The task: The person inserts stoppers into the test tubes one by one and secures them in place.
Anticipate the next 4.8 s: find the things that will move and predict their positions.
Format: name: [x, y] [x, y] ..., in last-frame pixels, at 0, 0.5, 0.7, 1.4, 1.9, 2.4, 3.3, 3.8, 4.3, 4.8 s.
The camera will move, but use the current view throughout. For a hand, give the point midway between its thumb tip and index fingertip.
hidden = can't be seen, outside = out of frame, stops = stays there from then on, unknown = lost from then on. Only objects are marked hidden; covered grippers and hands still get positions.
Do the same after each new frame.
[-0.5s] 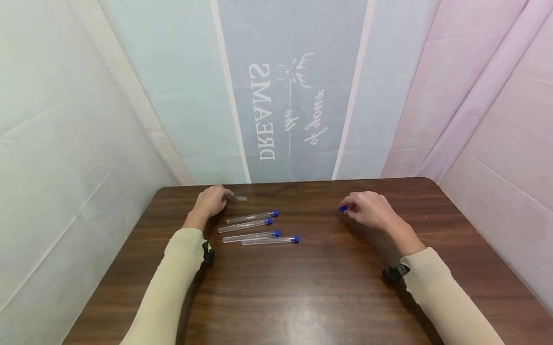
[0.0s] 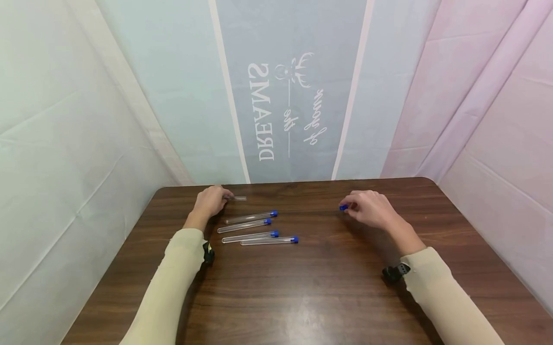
clear test tube: [227, 198] [227, 198] [227, 197] [223, 191] [223, 190] [223, 189] [233, 198] [237, 201] [241, 200] [247, 200]
blue stopper: [343, 207] [344, 204] [343, 203] [345, 194] [345, 192] [347, 188] [342, 191] [340, 196] [335, 195] [330, 195]
left hand: [232, 200] [231, 200] [231, 199] [227, 192] [227, 191] [227, 190] [238, 198] [242, 202] [247, 202] [253, 202]
right hand: [350, 210] [350, 207] [350, 205] [352, 196] [351, 195] [353, 192] [347, 194] [346, 199] [341, 197] [335, 198]

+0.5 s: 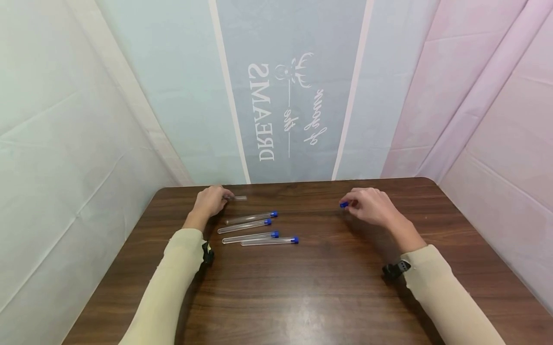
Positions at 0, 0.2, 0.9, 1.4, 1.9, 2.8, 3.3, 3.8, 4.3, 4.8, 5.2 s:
clear test tube: [227, 198] [227, 197] [224, 192] [224, 190] [223, 189] [233, 199] [238, 202] [241, 200] [247, 200] [256, 202] [264, 205]
blue stopper: [344, 204] [344, 203] [346, 194] [345, 192] [347, 188] [342, 191] [340, 196] [335, 195] [330, 195] [328, 196] [324, 199]
left hand: [231, 200] [231, 199] [227, 192] [227, 192] [227, 190] [238, 198] [243, 202] [247, 202] [253, 202] [262, 204] [270, 207]
right hand: [350, 207] [351, 205] [352, 196] [351, 195] [353, 192] [347, 194] [346, 199] [342, 197] [336, 198] [334, 200] [330, 202]

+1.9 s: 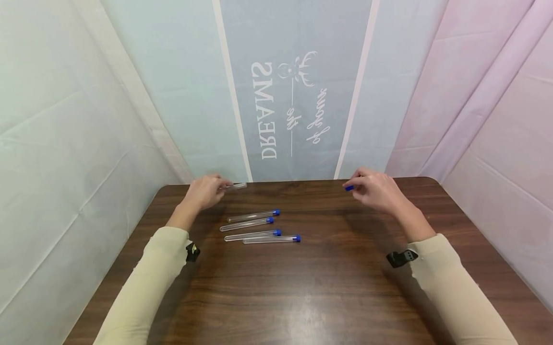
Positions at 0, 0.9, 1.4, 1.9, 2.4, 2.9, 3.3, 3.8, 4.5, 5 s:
clear test tube: [226, 188] [235, 197] [240, 200] [244, 199] [250, 199] [259, 201] [266, 204] [276, 207] [284, 207] [285, 209]
blue stopper: [350, 188] [344, 191] [342, 196] [338, 195] [332, 194] [330, 196] [327, 198] [320, 200] [314, 204] [312, 205]
left hand: [230, 188] [240, 197] [245, 201] [249, 201] [255, 201] [264, 203] [272, 206] [282, 209] [290, 209] [293, 211]
right hand: [355, 191] [349, 194] [349, 198] [344, 197] [338, 197] [336, 199] [332, 201] [327, 204] [320, 207] [318, 208]

